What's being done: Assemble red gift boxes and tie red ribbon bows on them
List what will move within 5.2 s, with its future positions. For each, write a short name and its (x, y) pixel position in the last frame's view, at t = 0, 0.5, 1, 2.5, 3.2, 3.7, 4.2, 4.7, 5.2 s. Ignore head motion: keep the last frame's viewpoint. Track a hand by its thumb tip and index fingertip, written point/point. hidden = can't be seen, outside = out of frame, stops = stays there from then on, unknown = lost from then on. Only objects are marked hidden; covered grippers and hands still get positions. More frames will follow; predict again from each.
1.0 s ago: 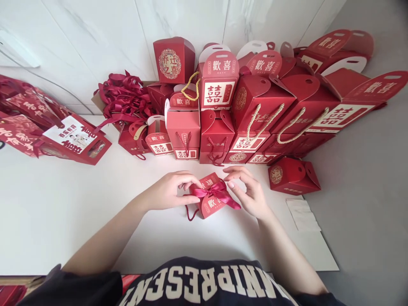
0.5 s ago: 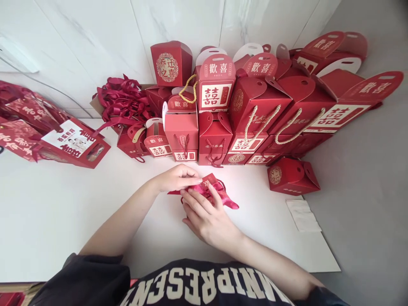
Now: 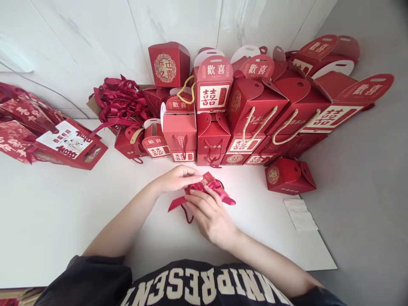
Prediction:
red gift box with printed lid, bow and cord handle: (205, 192) (207, 191) (206, 191) (208, 191) (171, 205) (42, 212) outside stops
small red gift box with petal flaps and gold emblem: (289, 177) (289, 177) (289, 177) (289, 177) (289, 177) (289, 177) (289, 177) (289, 177) (267, 176)
left hand: (205, 179)/(192, 186) (206, 191)/(189, 186) (207, 190)/(183, 191) (208, 200)/(186, 196) (184, 218)/(174, 183) (73, 195)/(59, 190) (15, 129)/outside (176, 134)/(179, 114) (190, 143)/(193, 124)
right hand: (195, 211)/(184, 204) (230, 209)/(224, 205) (205, 174)/(204, 182) (217, 180)/(223, 189) (208, 215)/(199, 208) (203, 223)/(199, 218) (201, 217)/(198, 214) (229, 192)/(226, 187) (259, 177)/(267, 168)

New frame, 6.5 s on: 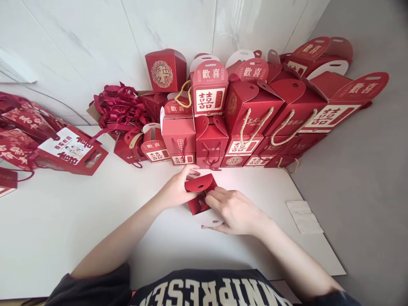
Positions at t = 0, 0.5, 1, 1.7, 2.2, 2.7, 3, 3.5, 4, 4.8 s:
small red gift box with petal flaps and gold emblem: (203, 196) (201, 196) (198, 189) (198, 186) (197, 186) (197, 196) (197, 196) (197, 196) (197, 196) (199, 185)
red satin ribbon: hidden hidden hidden (116, 134) (150, 160) (196, 195) (203, 186) (242, 173) (249, 229) (229, 216)
left hand: (200, 191)/(202, 170) (188, 187)/(204, 169) (189, 179)/(198, 166) (126, 135)/(125, 126) unknown
right hand: (204, 227)/(211, 210) (210, 229)/(217, 213) (209, 216)/(214, 211) (207, 201)/(202, 184) (207, 199)/(201, 185) (198, 194)/(185, 172) (209, 175)/(199, 168) (302, 128)/(296, 128) (295, 163)/(256, 172) (218, 179)/(217, 185)

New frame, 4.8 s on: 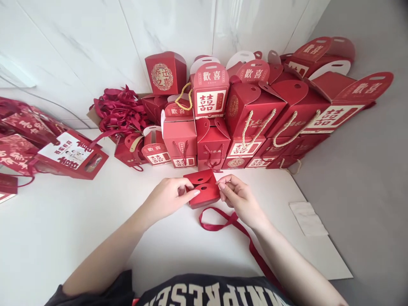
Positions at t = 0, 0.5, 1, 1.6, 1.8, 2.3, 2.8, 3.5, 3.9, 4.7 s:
small red gift box with petal flaps and gold emblem: (202, 189) (204, 189) (207, 192) (203, 190) (203, 190) (207, 192) (208, 192) (208, 193) (203, 197) (197, 192)
red satin ribbon: (233, 220) (239, 229) (243, 228) (231, 212) (226, 215) (217, 215) (216, 214) (212, 214) (238, 224) (229, 212)
left hand: (199, 192)/(193, 196) (201, 194)/(193, 194) (225, 220)/(224, 197) (224, 213)/(214, 214) (190, 188)/(191, 192) (201, 190)/(204, 191) (208, 189)/(207, 197) (209, 185)/(206, 195) (197, 183)/(199, 183) (187, 179)/(190, 171)
right hand: (221, 183)/(219, 188) (245, 237)/(241, 227) (239, 222)/(245, 225) (227, 198)/(225, 208) (224, 196)/(227, 216) (211, 198)/(216, 216) (212, 197)/(217, 215) (213, 198)/(217, 214) (212, 190)/(206, 194) (199, 176)/(199, 185)

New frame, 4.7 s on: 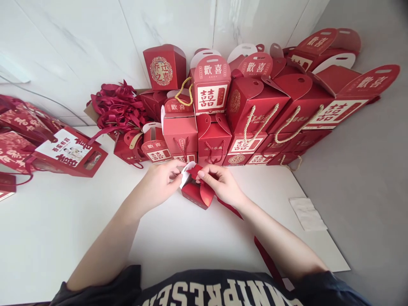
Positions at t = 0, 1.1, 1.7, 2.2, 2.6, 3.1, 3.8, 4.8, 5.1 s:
small red gift box with petal flaps and gold emblem: (198, 188) (199, 188) (198, 187) (201, 190) (198, 192) (199, 192) (195, 195) (189, 209) (189, 208)
red satin ribbon: (231, 208) (232, 208) (206, 181) (207, 197) (206, 194) (211, 185) (205, 181) (201, 162) (199, 163)
left hand: (188, 175)/(190, 167) (165, 161)/(164, 165) unknown
right hand: (200, 172)/(200, 182) (198, 178)/(197, 187) (214, 174)/(212, 176) (213, 206)/(214, 208) (212, 202)/(215, 200) (225, 180)/(228, 183) (246, 157)/(249, 154) (212, 153)/(217, 132) (211, 155)/(215, 135)

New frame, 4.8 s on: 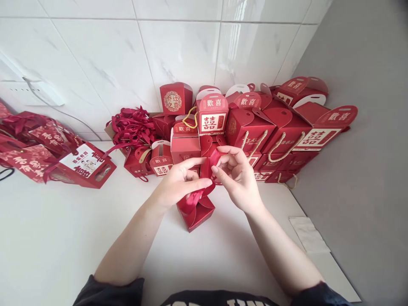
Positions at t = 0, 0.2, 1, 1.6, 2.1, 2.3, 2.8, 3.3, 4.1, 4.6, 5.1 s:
small red gift box with petal flaps and gold emblem: (196, 211) (197, 210) (197, 208) (202, 209) (203, 209) (204, 209) (204, 209) (202, 210) (204, 209) (206, 205) (200, 214)
red satin ribbon: (205, 176) (203, 176) (205, 179) (205, 166) (209, 164) (212, 162) (205, 192) (200, 191) (211, 189) (205, 198) (187, 215)
left hand: (211, 179)/(211, 161) (208, 174)/(210, 176) (207, 182)/(206, 181) (199, 215)/(206, 196) (204, 206)/(208, 203) (205, 207)/(208, 204) (207, 205)/(202, 211) (207, 206)/(199, 211) (207, 206)/(205, 209) (208, 196)/(199, 209) (207, 205)/(198, 208)
right hand: (214, 168)/(219, 151) (213, 170)/(217, 154) (210, 171)/(210, 173) (212, 162)/(215, 168) (214, 162)/(218, 169) (220, 155)/(220, 159) (216, 196)/(211, 193) (204, 196)/(199, 186) (221, 183)/(225, 177) (193, 226)/(184, 229) (197, 198)/(194, 199)

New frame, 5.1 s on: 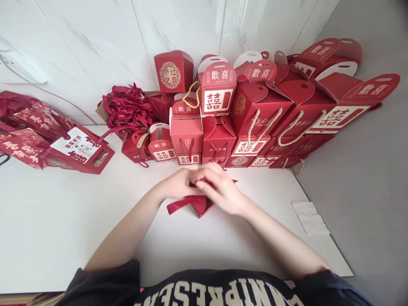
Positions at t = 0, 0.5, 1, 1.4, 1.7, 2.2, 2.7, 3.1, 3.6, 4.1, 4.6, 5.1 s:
red satin ribbon: (188, 201) (186, 211) (189, 209) (196, 204) (206, 202) (206, 199) (208, 197) (212, 192) (208, 190) (211, 191) (201, 195) (202, 194)
left hand: (208, 191)/(199, 193) (206, 198)/(199, 201) (200, 197)/(203, 197) (198, 196)/(200, 202) (199, 190)/(201, 192) (200, 191)/(199, 194) (200, 191)/(199, 195) (202, 197)/(204, 199) (202, 196)/(204, 198) (201, 196)/(207, 198) (195, 202)/(188, 198) (191, 199)/(176, 201)
right hand: (198, 184)/(195, 186) (207, 189)/(215, 189) (212, 210)/(209, 214) (210, 187)/(204, 186) (207, 193)/(201, 192) (213, 190)/(209, 188) (218, 181)/(211, 179) (243, 198)/(233, 188) (217, 191)/(212, 190) (209, 181)/(211, 182) (211, 189)/(209, 185) (212, 188)/(212, 186)

